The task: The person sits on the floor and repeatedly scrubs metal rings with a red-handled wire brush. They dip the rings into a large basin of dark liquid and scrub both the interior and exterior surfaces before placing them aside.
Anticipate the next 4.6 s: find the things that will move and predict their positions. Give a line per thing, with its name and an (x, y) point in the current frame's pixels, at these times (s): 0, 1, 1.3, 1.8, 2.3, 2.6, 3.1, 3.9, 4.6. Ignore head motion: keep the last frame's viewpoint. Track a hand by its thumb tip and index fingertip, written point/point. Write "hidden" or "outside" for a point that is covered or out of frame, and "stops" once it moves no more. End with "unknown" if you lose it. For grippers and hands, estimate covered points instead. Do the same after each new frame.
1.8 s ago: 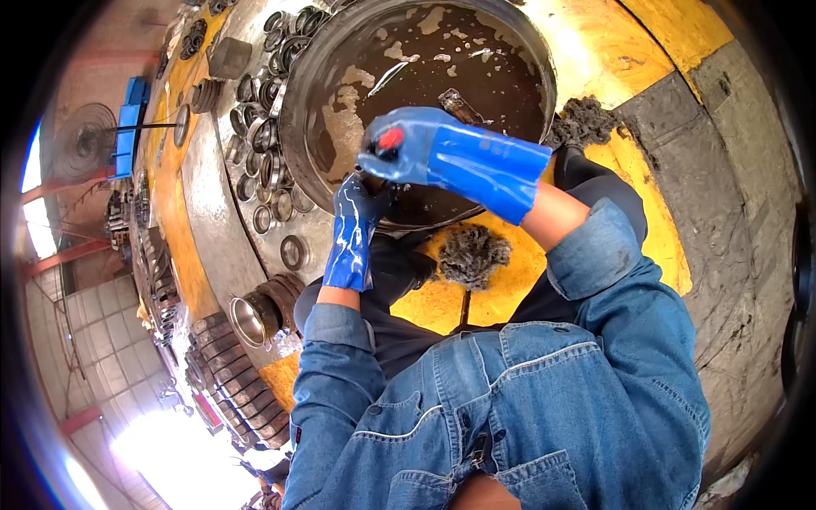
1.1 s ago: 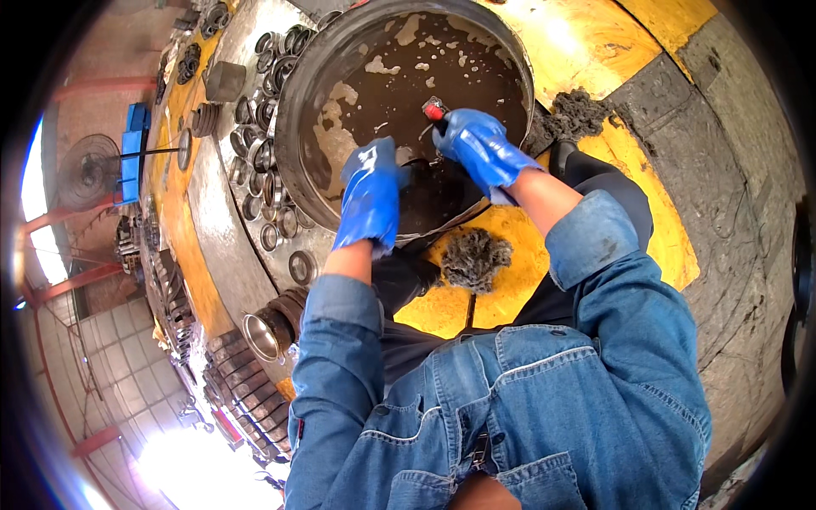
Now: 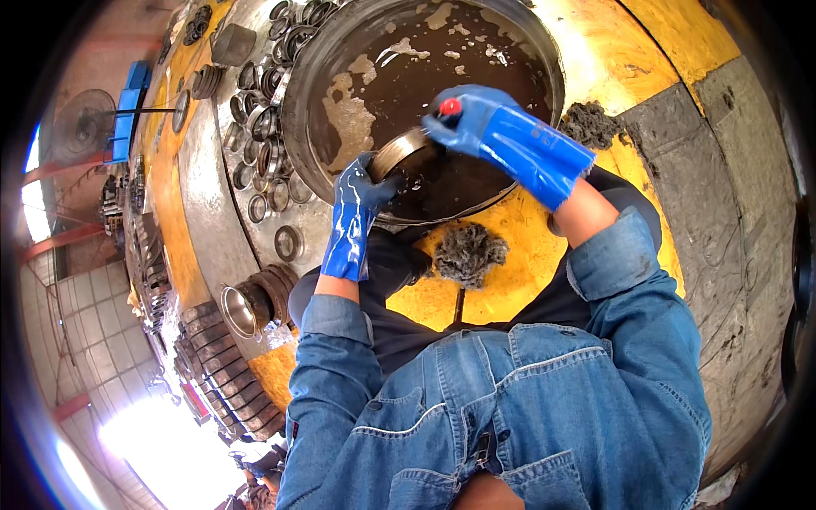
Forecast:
red-tipped black-handled brush: (445, 117) (459, 105) (404, 115) (408, 116) (459, 109) (460, 106) (465, 97) (462, 113) (465, 101)
large shiny metal ring: (403, 158) (426, 153) (389, 162) (393, 160) (419, 150) (411, 150) (405, 154) stops
left hand: (398, 176)/(384, 162) (426, 153)/(410, 128) (393, 176)/(378, 164) (395, 182)/(379, 169) (415, 157)/(396, 135) (408, 157)/(384, 139) (397, 177)/(383, 162) (428, 139)/(423, 130) (391, 178)/(375, 162)
right hand: (427, 124)/(438, 119) (447, 115)/(464, 118) (378, 129)/(402, 129) (388, 125)/(401, 124) (447, 115)/(457, 122) (453, 114)/(465, 117) (441, 102)/(456, 108) (454, 117)/(464, 118) (443, 108)/(458, 115)

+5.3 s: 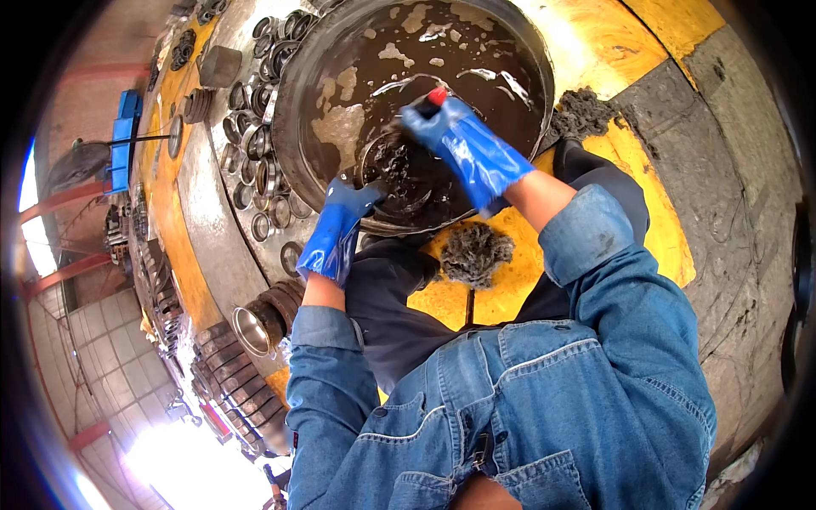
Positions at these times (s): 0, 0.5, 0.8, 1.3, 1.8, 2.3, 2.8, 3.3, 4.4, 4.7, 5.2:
red-tipped black-handled brush: (425, 111) (431, 110) (453, 115) (408, 209) (411, 157) (424, 145) (419, 186) (425, 173) (412, 186) (414, 160) (406, 172)
left hand: (382, 186)/(371, 177) (389, 179)/(383, 171) (382, 166)/(379, 174) (358, 159)/(367, 167) (382, 156)/(379, 162) (381, 158)/(373, 167) (379, 160)/(370, 166) (386, 156)/(378, 161) (382, 164)/(370, 162) (387, 175)/(359, 167) (391, 147)/(385, 145)
right hand: (402, 114)/(412, 119) (409, 114)/(419, 119) (429, 119)/(451, 128) (398, 218)/(386, 213) (420, 163)/(416, 143) (403, 162)/(415, 171) (418, 195)/(425, 180) (409, 162)/(413, 153) (416, 195)/(420, 182) (396, 181)/(410, 191) (403, 188)/(413, 176)

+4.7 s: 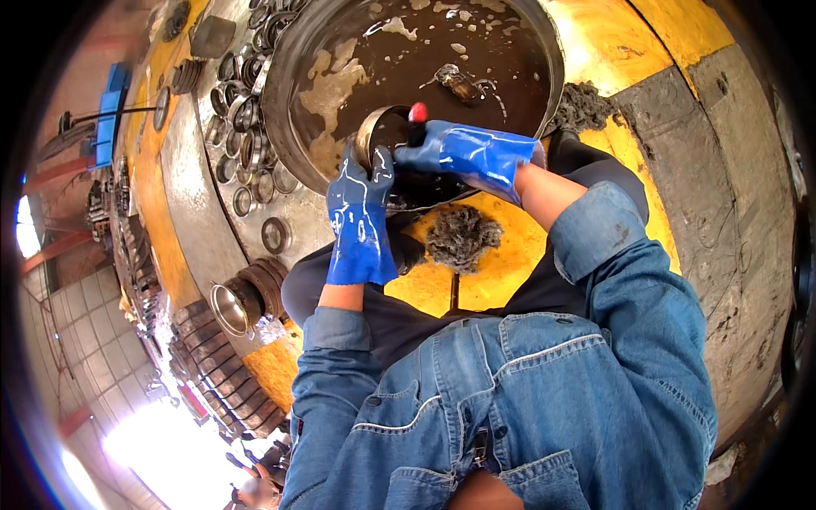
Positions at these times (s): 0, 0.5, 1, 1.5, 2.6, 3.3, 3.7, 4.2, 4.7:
red-tipped black-handled brush: (416, 134) (405, 147) (430, 131) (416, 136) (437, 133) (431, 133) (405, 153) (430, 129) (435, 132)
left hand: (385, 148)/(355, 138) (391, 120)/(383, 118) (379, 145)/(351, 145) (391, 125)/(358, 127) (389, 148)/(360, 153) (391, 155)/(357, 159) (398, 122)/(372, 127) (386, 139)/(358, 139) (390, 157)/(365, 149)
right hand: (395, 154)/(408, 166) (401, 163)/(411, 151) (414, 133)/(417, 159) (414, 153)/(424, 156) (429, 143)/(427, 158) (421, 144)/(421, 159) (412, 167)/(420, 160) (424, 151)/(419, 151) (425, 144)/(431, 161)

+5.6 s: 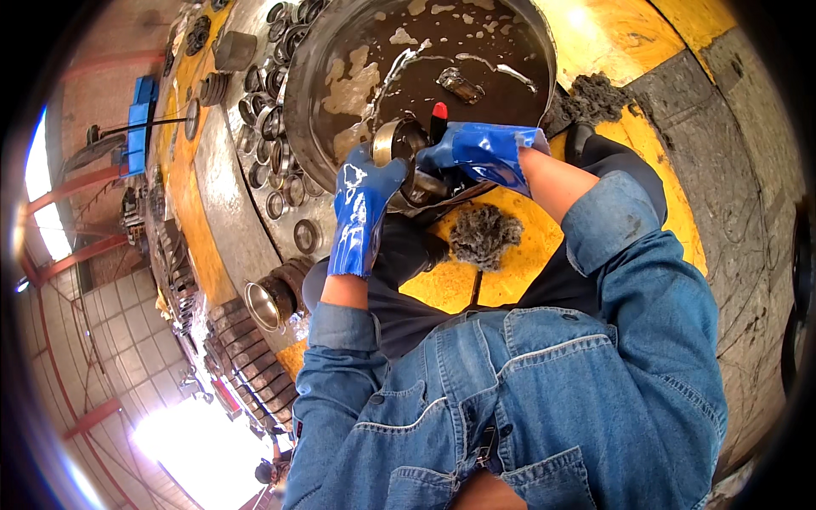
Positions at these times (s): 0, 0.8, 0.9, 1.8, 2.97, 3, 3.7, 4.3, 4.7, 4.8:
red-tipped black-handled brush: (435, 142) (439, 88) (409, 117) (437, 124) (454, 78) (456, 85) (440, 66) (437, 74) (448, 96) (448, 83)
left hand: (400, 161)/(377, 153) (403, 158)/(392, 143) (395, 164)/(384, 148) (374, 150)/(372, 118) (362, 76)/(396, 85) (361, 76)/(395, 85) (369, 72)/(402, 84) (359, 63)/(379, 73) (400, 156)/(383, 142) (397, 146)/(381, 146)
right hand: (428, 160)/(445, 171) (416, 129)/(418, 112) (379, 131)/(406, 132) (426, 143)/(439, 145) (432, 84)/(450, 94) (438, 89)/(457, 98) (429, 43)/(422, 53) (421, 76)/(436, 88) (436, 111)/(451, 107) (433, 89)/(448, 96)

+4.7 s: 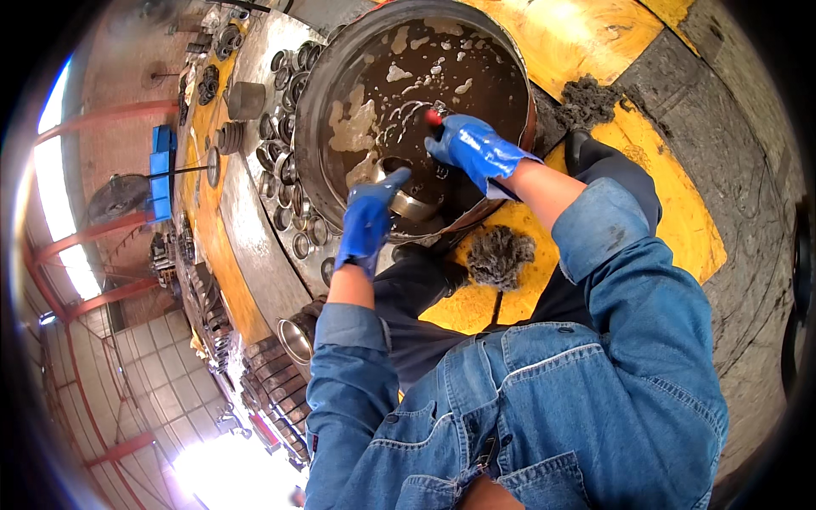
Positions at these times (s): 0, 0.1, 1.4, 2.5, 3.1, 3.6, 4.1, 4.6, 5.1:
red-tipped black-handled brush: (437, 130) (435, 118) (444, 126) (428, 161) (425, 176) (422, 176) (413, 176) (423, 196) (425, 173)
left hand: (401, 194)/(385, 182) (399, 184)/(386, 185) (395, 195)/(391, 195) (374, 178)/(384, 186) (375, 181)/(389, 191) (377, 180)/(387, 189) (381, 178)/(385, 190) (399, 192)/(377, 192) (388, 177)/(377, 175)
right hand: (427, 146)/(442, 140) (420, 126)/(437, 130) (431, 136)/(448, 137) (416, 177)/(434, 176) (429, 180)/(422, 166) (419, 176)/(419, 166) (408, 183)/(410, 195) (427, 203)/(435, 193) (411, 179)/(418, 196)

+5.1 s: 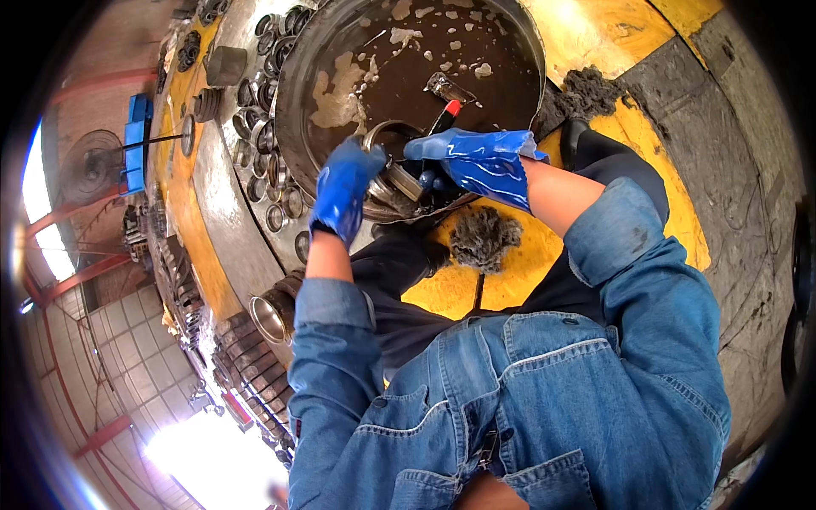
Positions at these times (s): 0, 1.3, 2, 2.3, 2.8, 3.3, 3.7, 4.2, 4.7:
red-tipped black-handled brush: (425, 147) (415, 159) (414, 157) (429, 145) (417, 143) (417, 152) (414, 131) (465, 101) (480, 118)
left hand: (378, 148)/(365, 146) (384, 141)/(353, 131) (385, 140)/(359, 135) (390, 170)/(357, 167) (389, 152)/(358, 145) (390, 165)/(383, 161) (387, 169)/(379, 158) (381, 179)/(377, 171) (383, 182)/(385, 172)
right hand: (408, 152)/(414, 171) (417, 172)/(427, 166) (416, 173)/(429, 165) (421, 161)/(424, 170) (416, 167)/(429, 169) (420, 158)/(422, 143) (401, 137)/(410, 131) (445, 106)/(463, 114) (468, 124)/(486, 120)

